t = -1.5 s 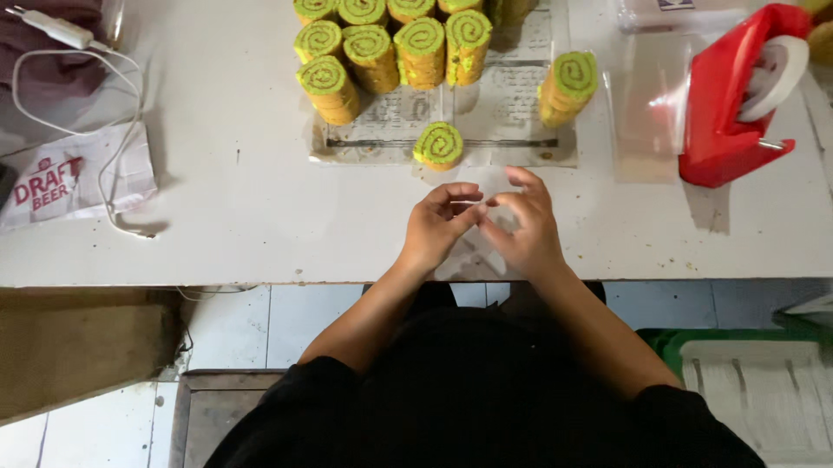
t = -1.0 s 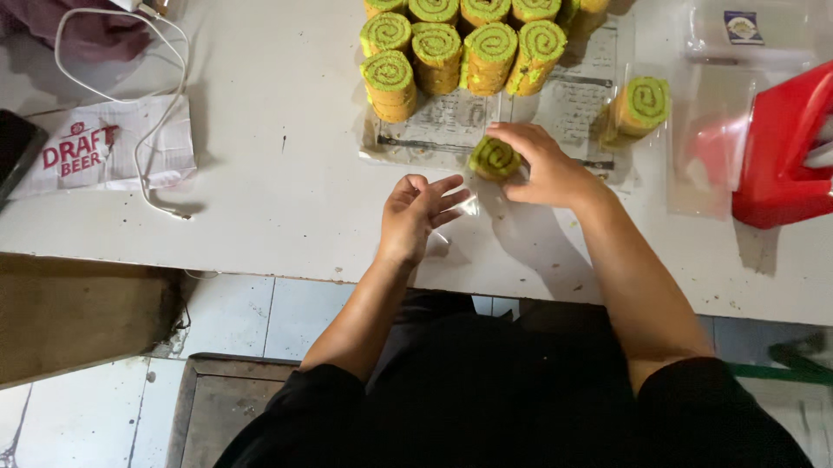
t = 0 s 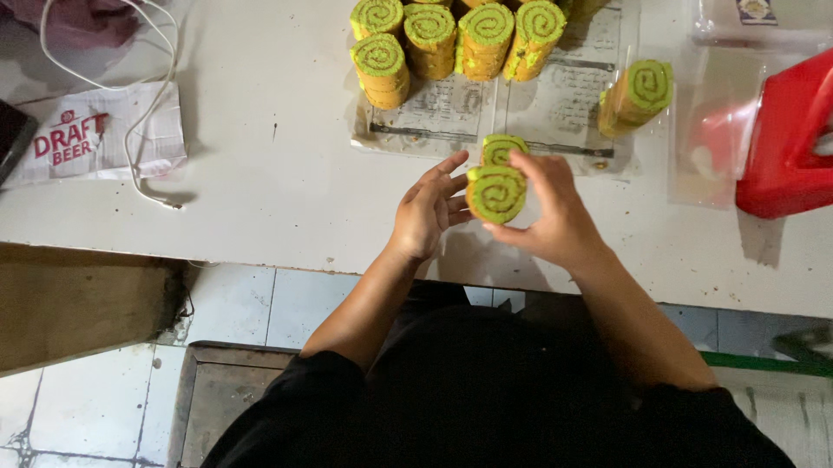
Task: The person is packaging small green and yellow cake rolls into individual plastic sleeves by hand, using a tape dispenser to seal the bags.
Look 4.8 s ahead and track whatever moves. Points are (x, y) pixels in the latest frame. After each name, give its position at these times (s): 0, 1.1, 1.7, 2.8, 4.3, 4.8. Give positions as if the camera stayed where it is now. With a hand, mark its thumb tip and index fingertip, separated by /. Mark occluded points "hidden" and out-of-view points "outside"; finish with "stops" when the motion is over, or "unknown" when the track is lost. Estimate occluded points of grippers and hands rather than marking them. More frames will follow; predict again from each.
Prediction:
green spiral cake slice: (496, 194) (499, 213) (500, 213) (498, 207) (548, 204) (565, 217)
clear plastic sleeve: (466, 221) (499, 229) (499, 228) (499, 216) (546, 208) (563, 219)
left hand: (448, 181)/(464, 154) (490, 218)/(492, 174) (495, 211)/(492, 177) (497, 212)/(490, 167) (522, 213)/(507, 206) (539, 217)/(528, 222)
right hand: (488, 224)/(513, 152) (526, 220)/(517, 217) (508, 246)/(527, 195) (519, 252)/(520, 244) (566, 212)/(595, 190) (583, 220)/(594, 196)

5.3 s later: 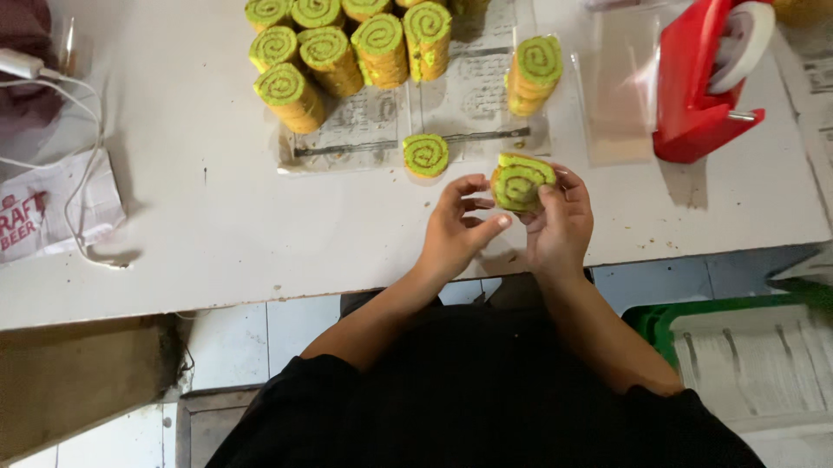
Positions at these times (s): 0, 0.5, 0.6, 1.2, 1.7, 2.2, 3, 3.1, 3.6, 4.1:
green spiral cake slice: (522, 183) (594, 188) (601, 188) (625, 193) (623, 189) (615, 188) (617, 188) (618, 188) (634, 176) (622, 174)
clear plastic sleeve: (521, 187) (591, 180) (600, 181) (626, 186) (625, 184) (617, 184) (619, 183) (619, 183) (634, 176) (622, 174)
left hand: (509, 219)/(479, 181) (585, 182)/(579, 173) (595, 185)/(587, 173) (630, 188)/(616, 177) (632, 185)/(616, 172) (624, 183)/(606, 173) (623, 184)/(604, 174) (623, 186)/(604, 173) (634, 170)/(618, 160) (623, 169)/(607, 159)
right hand: (546, 186)/(555, 172) (594, 221)/(612, 208) (618, 218)/(622, 203) (635, 194)/(639, 183) (631, 190)/(636, 182) (617, 194)/(628, 182) (617, 192)/(627, 181) (618, 190)/(628, 181) (757, 105)/(761, 107) (740, 140)/(725, 155)

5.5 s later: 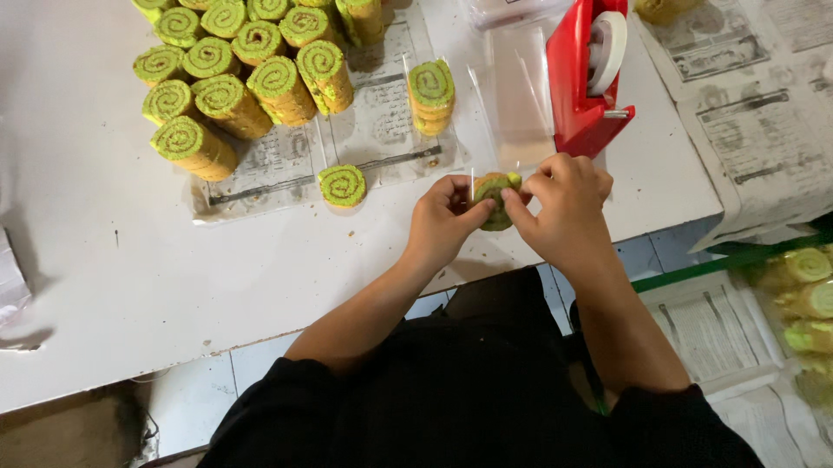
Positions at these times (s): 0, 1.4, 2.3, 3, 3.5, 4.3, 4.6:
green spiral cake slice: (495, 200) (441, 188) (450, 163) stops
green spiral cake slice: (342, 185) (342, 185) (342, 185) (342, 185) (340, 183) (367, 220) (370, 223)
clear plastic sleeve: (495, 196) (441, 188) (450, 163) stops
clear plastic sleeve: hidden hidden (514, 90) (508, 100) (321, 252) (346, 254) (353, 254)
left hand: (492, 203)/(478, 189) (432, 191)/(426, 180) (429, 193)/(425, 170) (414, 196)/(418, 179) (285, 215)/(291, 194) (328, 236)/(350, 202) (352, 231)/(358, 208)
right hand: (509, 191)/(531, 206) (454, 192)/(463, 180) (500, 137)/(522, 129) (520, 132)/(515, 136) (350, 206)/(346, 165) (346, 250)/(334, 192) (354, 250)/(340, 195)

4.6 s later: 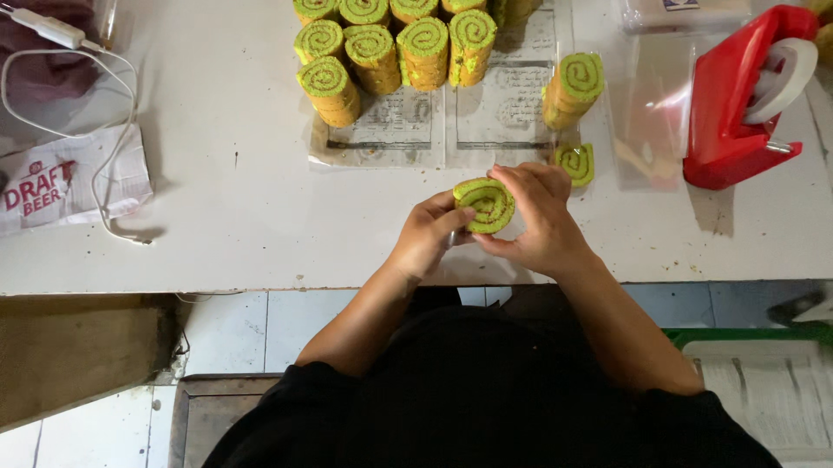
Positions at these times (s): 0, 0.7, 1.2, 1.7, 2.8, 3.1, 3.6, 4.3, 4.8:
green spiral cake slice: (484, 205) (495, 216) (489, 216) (495, 216) (494, 208) (496, 209) (509, 199) (514, 208) (593, 196)
clear plastic sleeve: (474, 231) (479, 242) (484, 239) (496, 225) (500, 210) (497, 210) (508, 197) (513, 199) (596, 196)
left hand: (475, 209)/(479, 188) (474, 214)/(491, 195) (484, 205)/(484, 192) (492, 214)/(492, 189) (489, 214)/(491, 182) (493, 213)/(495, 185) (500, 210)/(482, 169) (518, 210)/(508, 192) (601, 199)/(592, 187)
right hand: (479, 228)/(493, 171) (527, 217)/(521, 217) (511, 241)/(536, 177) (504, 239)/(529, 178) (517, 211)/(530, 218) (517, 212)/(539, 203) (515, 225)/(525, 209) (532, 221)/(535, 211) (620, 207)/(628, 197)

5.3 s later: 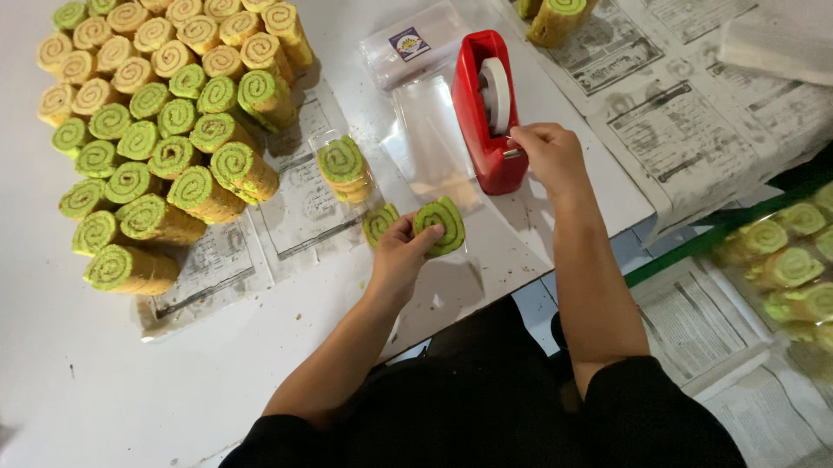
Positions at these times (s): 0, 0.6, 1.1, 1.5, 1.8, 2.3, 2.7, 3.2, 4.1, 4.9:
green spiral cake slice: (439, 226) (429, 234) (403, 254) (392, 261) (382, 268) (358, 271) (381, 228) (376, 229) stops
clear plastic sleeve: (442, 234) (431, 238) (405, 250) (394, 257) (383, 264) (361, 272) (383, 230) (378, 230) hidden (371, 229)
clear plastic sleeve: hidden hidden hidden hidden hidden hidden hidden hidden (399, 272) (437, 162)
left hand: (441, 227)/(433, 216) (432, 236)/(425, 224) (415, 261)/(402, 245) (401, 269)/(388, 255) (388, 272)/(377, 257) (363, 274)/(351, 258) (368, 245)/(346, 220) (363, 250)/(353, 225) (400, 244)/(388, 227) (341, 257)/(339, 239)
right hand: (507, 130)/(511, 138) (522, 176)/(526, 184) (418, 250)/(434, 257) (399, 255)/(428, 263) (406, 264)/(433, 264) (378, 292)/(382, 258) (400, 228)/(408, 219) (403, 221)/(401, 211) (407, 249)/(404, 242) (449, 195)/(454, 179)

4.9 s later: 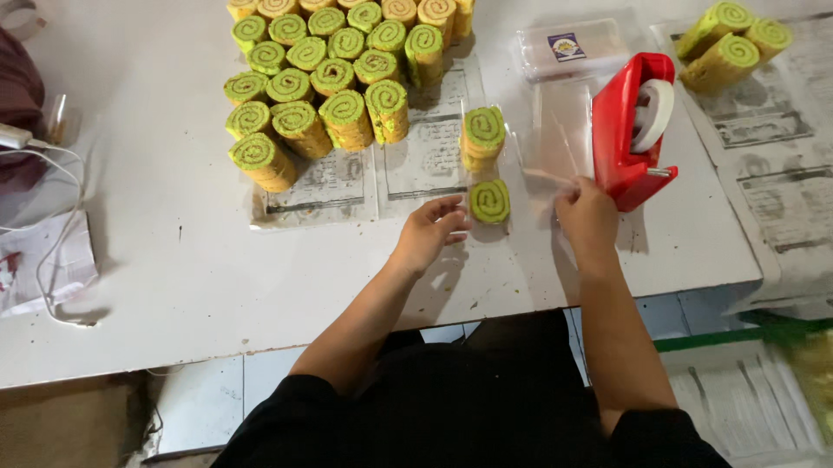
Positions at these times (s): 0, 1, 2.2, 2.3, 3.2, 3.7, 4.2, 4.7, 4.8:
stack of green and yellow cake slices: (388, 110) (391, 114) (426, 187) stops
stack of green and yellow cake slices: (346, 120) (346, 120) (346, 120) (346, 120) (346, 122) (345, 175) (361, 186) stops
left hand: (460, 214)/(458, 199) (384, 161)/(374, 134) (397, 225)/(399, 193) (391, 222)/(393, 189) (339, 160)/(321, 134) (344, 215)/(322, 184) (350, 239)/(330, 210) (449, 234)/(453, 222) (450, 234)/(456, 220)
right hand: (562, 197)/(571, 184) (394, 142)/(403, 98) (435, 214)/(443, 178) (443, 217)/(450, 172) (377, 142)/(376, 116) (377, 183)/(371, 163) (393, 166)/(385, 153) (553, 198)/(564, 192) (550, 198)/(563, 195)

